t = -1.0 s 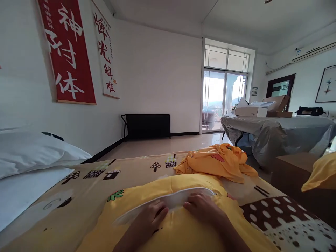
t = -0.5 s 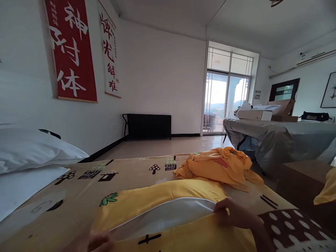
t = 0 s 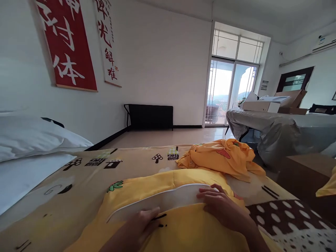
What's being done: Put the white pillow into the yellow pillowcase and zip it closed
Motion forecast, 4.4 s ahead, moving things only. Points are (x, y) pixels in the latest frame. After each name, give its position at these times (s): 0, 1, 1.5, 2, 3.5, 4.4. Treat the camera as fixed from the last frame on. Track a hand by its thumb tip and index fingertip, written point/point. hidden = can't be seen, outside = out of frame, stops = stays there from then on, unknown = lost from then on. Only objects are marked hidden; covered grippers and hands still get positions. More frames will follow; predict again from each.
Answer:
yellow pillowcase with rabbit print: (176, 217) (168, 222) (165, 219) (166, 220) (163, 230) (160, 213)
white pillow: (165, 201) (169, 195) (176, 186) (171, 190) (167, 198) (162, 191)
left hand: (159, 221)/(161, 221) (108, 219)/(118, 203) (107, 204)/(109, 208) (105, 208)/(104, 214) (100, 208)/(107, 200) (209, 188)/(208, 188)
right hand: (205, 206)/(204, 213) (215, 189)/(216, 185) (220, 187)/(216, 187) (225, 189)/(223, 193) (218, 194)/(215, 192) (215, 187)/(210, 184)

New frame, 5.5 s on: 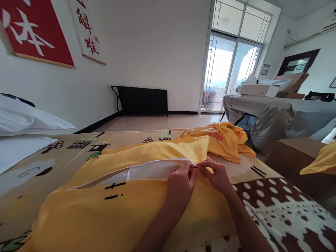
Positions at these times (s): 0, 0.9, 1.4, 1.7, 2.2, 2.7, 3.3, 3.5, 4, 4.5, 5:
yellow pillowcase with rabbit print: (136, 197) (137, 198) (137, 198) (139, 197) (140, 195) (137, 193) (138, 194) (149, 198) (146, 197) (131, 209) (131, 212)
white pillow: (142, 172) (141, 172) (141, 172) (135, 174) (131, 175) (133, 173) (125, 175) (114, 178) hidden hidden hidden
left hand: (195, 169)/(195, 170) (195, 171)/(196, 174) (190, 169)/(191, 174) (182, 167)/(183, 172) (173, 164)/(175, 168) (170, 166)/(172, 168) (165, 165)/(166, 169) (158, 165)/(157, 169) (131, 171)/(129, 179) (119, 179)/(124, 183) (117, 178)/(122, 185)
right hand: (200, 168)/(195, 167) (198, 169)/(197, 170) (195, 169)/(192, 171) (196, 168)/(196, 170) (200, 165)/(200, 167) (190, 168)/(183, 161) (174, 165)/(171, 168) (172, 166)/(165, 163) (168, 167)/(161, 168) (131, 170)/(126, 170) (132, 176)/(125, 176)

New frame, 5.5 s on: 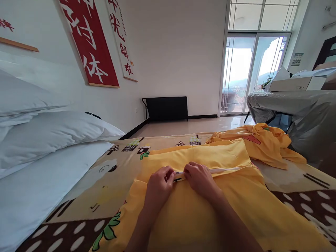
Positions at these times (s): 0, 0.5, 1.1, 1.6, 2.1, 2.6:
yellow pillowcase with rabbit print: (200, 200) (206, 194) stops
left hand: (175, 172)/(175, 178) (165, 177)/(161, 184) (153, 181)/(149, 188) (146, 184)/(142, 192) (146, 188)/(142, 196) (148, 193)/(141, 199)
right hand: (186, 173)/(184, 177) (182, 179)/(176, 181) (174, 185)/(171, 189) (165, 189)/(165, 191) (165, 198)/(162, 201) (160, 203)/(153, 201)

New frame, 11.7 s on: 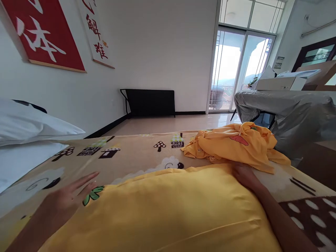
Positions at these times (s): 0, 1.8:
yellow pillowcase with rabbit print: (173, 213) outside
left hand: (97, 185)/(99, 178) (90, 239)/(105, 209)
right hand: (234, 171)/(231, 168) (247, 193)/(241, 177)

